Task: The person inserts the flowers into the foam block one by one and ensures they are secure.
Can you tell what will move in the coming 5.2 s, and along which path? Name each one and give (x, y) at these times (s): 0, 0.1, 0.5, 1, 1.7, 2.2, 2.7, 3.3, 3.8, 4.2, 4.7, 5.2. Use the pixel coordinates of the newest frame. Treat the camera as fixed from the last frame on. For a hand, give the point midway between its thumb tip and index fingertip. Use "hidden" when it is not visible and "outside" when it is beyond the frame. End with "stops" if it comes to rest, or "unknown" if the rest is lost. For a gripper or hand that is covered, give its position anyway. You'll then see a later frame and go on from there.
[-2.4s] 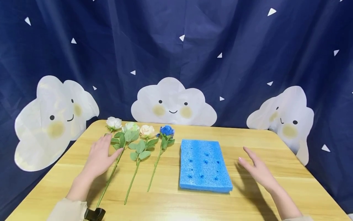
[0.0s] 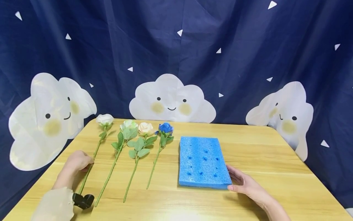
white rose: (98, 146) (98, 147) (103, 144) (120, 127) (153, 113) (174, 106) (186, 98) (192, 96) (194, 99) (198, 102) (196, 106) (194, 108)
left hand: (88, 165) (89, 166) (96, 162) (116, 148) (151, 139) (173, 129) (186, 121) (193, 119) (194, 121) (195, 123) (194, 127) (194, 128)

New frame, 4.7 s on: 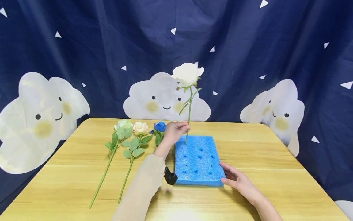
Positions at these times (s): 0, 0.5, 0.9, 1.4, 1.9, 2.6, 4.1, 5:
pale green rose: (114, 153) (114, 153) (114, 153) (114, 153) (114, 153) (114, 153) (115, 157) (108, 143)
left hand: (189, 125) (189, 127) (188, 128) (188, 129) (177, 129) (115, 134) (111, 165) (110, 150)

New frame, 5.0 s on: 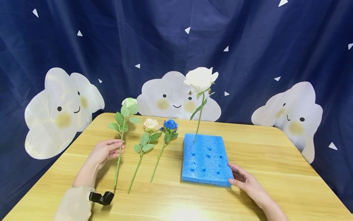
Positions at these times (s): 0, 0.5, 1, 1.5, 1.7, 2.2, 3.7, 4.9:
pale green rose: (122, 135) (126, 127) (138, 112) (151, 101) (159, 99) (185, 94) (231, 101) (229, 99)
left hand: (122, 144) (125, 140) (138, 133) (151, 126) (157, 124) (182, 130) (225, 126) (224, 119)

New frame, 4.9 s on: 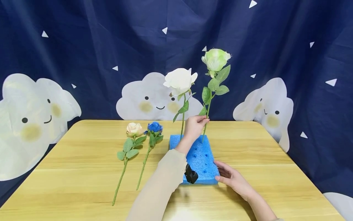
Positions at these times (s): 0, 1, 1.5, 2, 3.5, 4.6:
pale green rose: (211, 98) (209, 100) (211, 104) (210, 107) (212, 108) (212, 109)
left hand: (207, 118) (206, 120) (207, 124) (206, 128) (205, 128) (178, 143)

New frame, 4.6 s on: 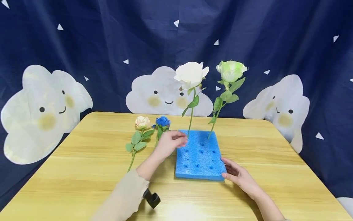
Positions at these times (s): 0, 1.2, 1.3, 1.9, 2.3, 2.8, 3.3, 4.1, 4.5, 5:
peach rose: (135, 151) (135, 151) (135, 151) (134, 151) (135, 151) (134, 152) (129, 149) (118, 139) (117, 134) (117, 126)
left hand: (186, 138) (131, 150) (131, 150) (131, 156) (133, 158) (133, 159) (129, 156) (120, 147) (120, 141) (126, 139)

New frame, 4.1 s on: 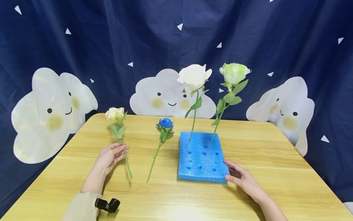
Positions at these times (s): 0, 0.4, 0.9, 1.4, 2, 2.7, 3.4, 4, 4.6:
peach rose: (122, 140) (122, 135) (121, 127) (133, 123) (146, 119) (183, 121) (214, 121) (226, 124) (228, 126)
left hand: (123, 147) (124, 142) (130, 140) (143, 140) (157, 141) (185, 149) (209, 147) (222, 149) (224, 149)

